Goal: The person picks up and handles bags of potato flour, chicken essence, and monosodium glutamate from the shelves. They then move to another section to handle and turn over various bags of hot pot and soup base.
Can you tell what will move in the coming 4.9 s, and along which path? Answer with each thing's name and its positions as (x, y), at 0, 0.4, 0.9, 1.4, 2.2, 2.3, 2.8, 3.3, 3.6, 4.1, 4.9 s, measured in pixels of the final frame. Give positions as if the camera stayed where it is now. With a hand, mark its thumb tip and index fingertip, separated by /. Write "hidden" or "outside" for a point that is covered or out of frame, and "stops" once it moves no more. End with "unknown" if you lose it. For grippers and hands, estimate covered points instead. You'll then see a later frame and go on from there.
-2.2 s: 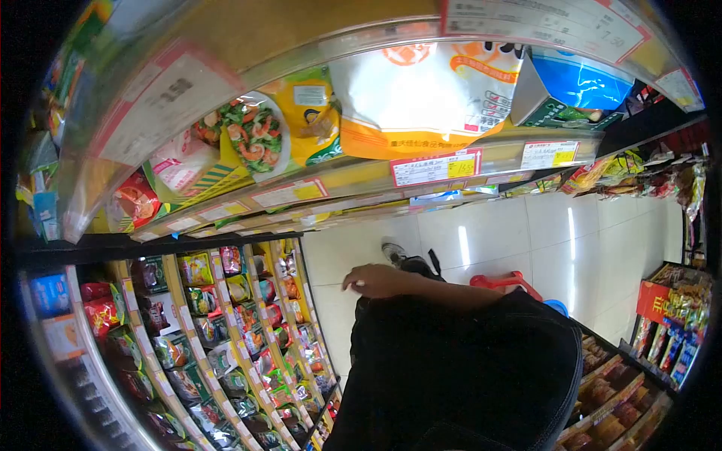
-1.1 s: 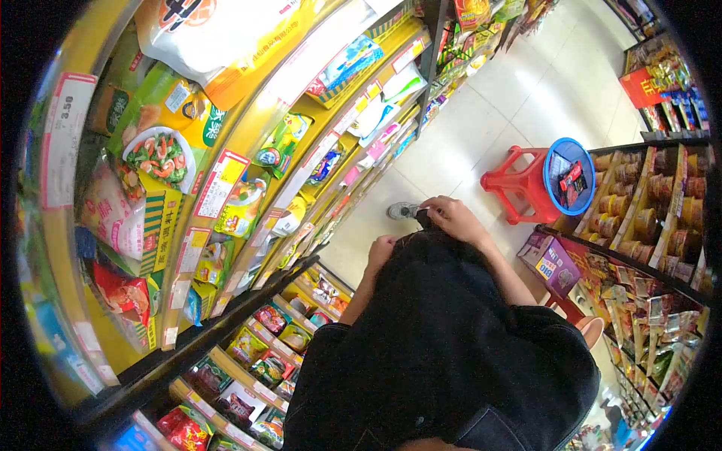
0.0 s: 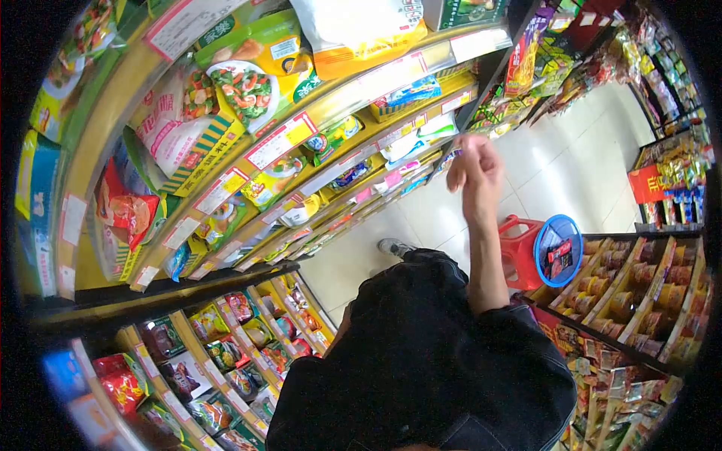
white and orange potato flour bag: (361, 28) (355, 53) (411, 104) (317, 253) (312, 200) (326, 172) (334, 126) (334, 134) stops
yellow chicken essence bag with blue lettering: (332, 138) (332, 138) (332, 138) (332, 138) (408, 182) (437, 190) (383, 43) (378, 34) (375, 28) (371, 20) hidden
green and yellow Knorr chicken essence bag: (274, 180) (274, 180) (274, 180) (274, 180) (274, 180) (274, 180) (274, 180) (274, 180) (274, 180) (260, 211) (359, 263)
left hand: (351, 299)/(354, 302) (353, 302)/(357, 304) (337, 278)/(341, 278) (341, 285)/(336, 270) (320, 229)/(320, 228) (327, 198)/(328, 200) (339, 139)/(294, 126) (324, 194)/(301, 171) (255, 198)/(235, 195) (232, 222)/(240, 220) (343, 281)/(343, 281)
right hand: (464, 142)/(456, 141) (403, 24)/(417, 2) (455, 81)/(451, 77) (355, 273)/(360, 264) (432, 198)/(437, 189) (463, 203)/(466, 200) (427, 29)/(438, 41) (403, 19)/(415, 24) (461, 52)/(468, 28) (530, 28)/(540, 8) outside

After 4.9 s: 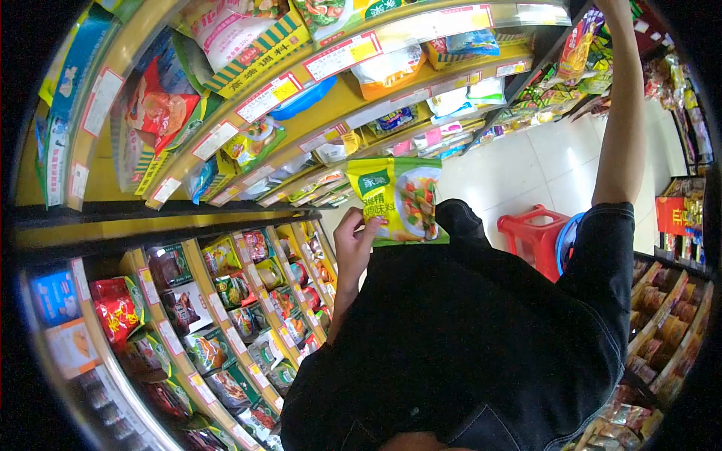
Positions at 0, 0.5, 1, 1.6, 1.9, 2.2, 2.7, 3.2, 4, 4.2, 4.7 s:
green and yellow Knorr chicken essence bag: (398, 201) (386, 210) (392, 205) (387, 202) (326, 206) (287, 218) (294, 197) (315, 174) outside hidden hidden
blue and white starch bag: hidden hidden hidden (605, 87) (466, 160) (305, 121) (297, 106) (308, 115) stops
left hand: (377, 218)/(376, 220) (369, 229)/(370, 228) (372, 225)/(375, 223) (369, 223)/(371, 219) (318, 232)/(321, 229) (274, 245)/(277, 239) (282, 230)/(289, 232) (302, 206)/(305, 203) (390, 192)/(399, 190) unknown
right hand: outside outside outside (625, 105)/(616, 70) (502, 161)/(485, 129) (316, 116)/(318, 107) (318, 85)/(319, 71) (381, 158)/(375, 121) outside unknown

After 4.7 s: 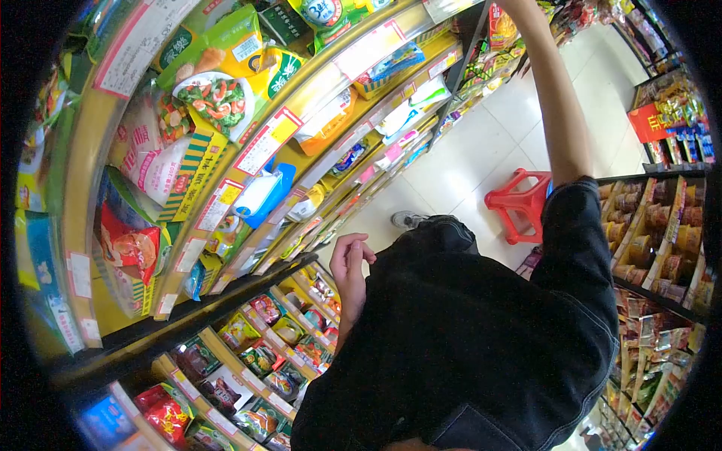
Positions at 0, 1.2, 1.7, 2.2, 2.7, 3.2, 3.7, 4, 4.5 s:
light blue printed seasoning bag: (391, 65) (358, 233) (267, 354) (141, 302) (135, 213) (135, 230) stops
red seasoning bag: (131, 246) (131, 246) (131, 246) (252, 301) (381, 65) (385, 76) (389, 66) stops
left hand: (356, 242)/(364, 238) (340, 280)/(349, 263) (255, 372)/(251, 354) (125, 315)/(136, 304) (112, 212)/(91, 208) (237, 277)/(220, 267) (297, 275)/(290, 268) (247, 253)/(224, 249) (230, 220)/(204, 223)
right hand: outside (382, 246)/(378, 245) (166, 310)/(150, 303) (261, 284)/(243, 291) (391, 44)/(387, 39) (402, 61)/(388, 53) (428, 177)/(419, 169) (407, 206)/(398, 202) (408, 225)/(396, 221)

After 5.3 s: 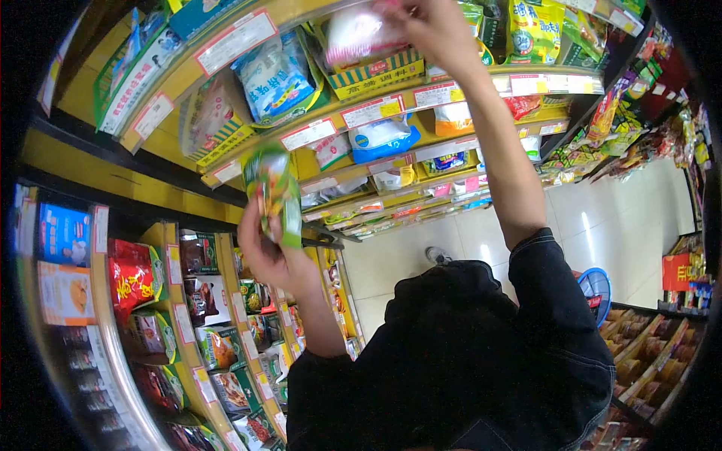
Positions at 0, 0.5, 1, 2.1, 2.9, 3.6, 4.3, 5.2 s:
green and yellow Knorr chicken essence bag: (274, 197) hidden hidden hidden hidden hidden hidden (345, 35)
white and pink MSG bag: (364, 34) (489, 152) (472, 182) (444, 207) (417, 199) (413, 195) (309, 156) (345, 147)
left hand: (274, 216)/(251, 199) (394, 20)/outside (466, 184)/(461, 160) (424, 192)/(438, 189) (395, 188)/(409, 185) (393, 184)/(402, 180) (290, 138)/(285, 137) (346, 162)/(341, 133)
right hand: (382, 11)/(386, 8) (504, 165)/(511, 168) (484, 203)/(493, 198) (467, 198)/(459, 194) (561, 209)/(565, 173) (595, 252)/(591, 215) (645, 264)/(626, 249) (474, 295)/(467, 297)

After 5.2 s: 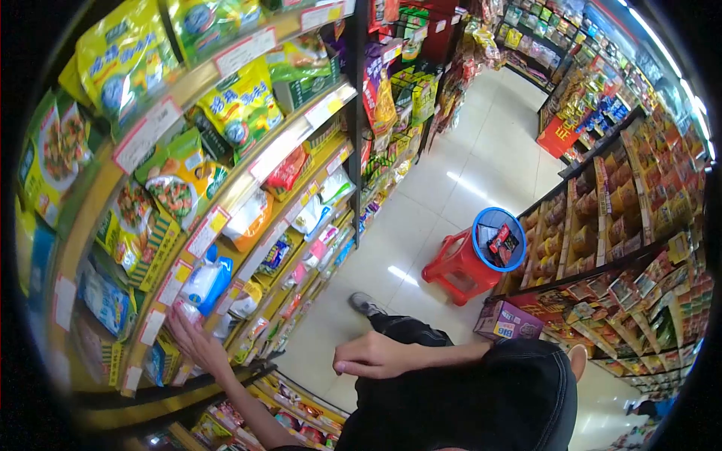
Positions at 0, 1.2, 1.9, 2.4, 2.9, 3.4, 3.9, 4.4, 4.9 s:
left hand: (194, 324)/(173, 306) (443, 243)/(445, 240) (454, 158)/(452, 160) (455, 136)/(453, 138) (495, 118)/(493, 120) (515, 122)/(512, 126) (531, 133)/(530, 132) (543, 121)/(537, 122) (538, 111)/(533, 111)
right hand: (340, 368)/(344, 369) (489, 294)/(485, 295) (478, 226)/(475, 219) (499, 180)/(502, 177) (510, 142)/(512, 152) (466, 125)/(470, 132) (506, 125)/(506, 130) (516, 147)/(515, 149) (526, 114)/(522, 117)

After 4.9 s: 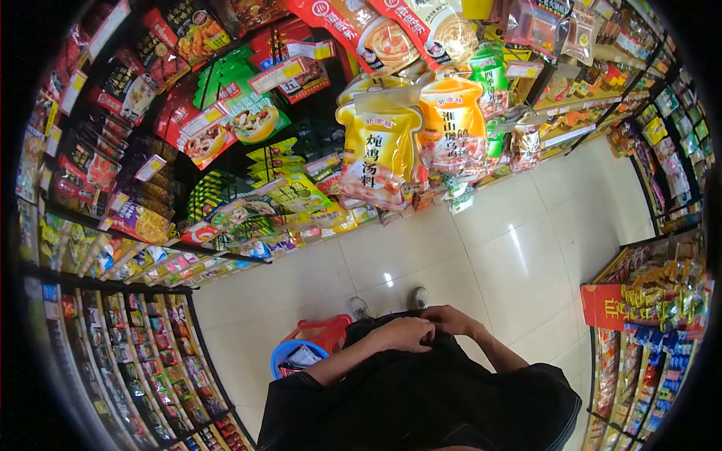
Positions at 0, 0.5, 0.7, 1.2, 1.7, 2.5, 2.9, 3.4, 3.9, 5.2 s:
left hand: (428, 349)/(426, 338) (424, 344)/(421, 330) (407, 340)/(403, 331) (361, 347)/(361, 340) (365, 343)/(365, 326) (361, 343)/(363, 329) (375, 337)/(378, 328) (182, 329)/(183, 330) outside (428, 306)/(429, 304)
right hand: (426, 324)/(421, 320) (429, 317)/(428, 309) (436, 341)/(431, 333) (435, 333)/(434, 324) (430, 334)/(431, 325) (422, 332)/(431, 330) (423, 330)/(428, 327) (410, 301)/(410, 298) (414, 311)/(413, 307) (511, 106)/(524, 70)

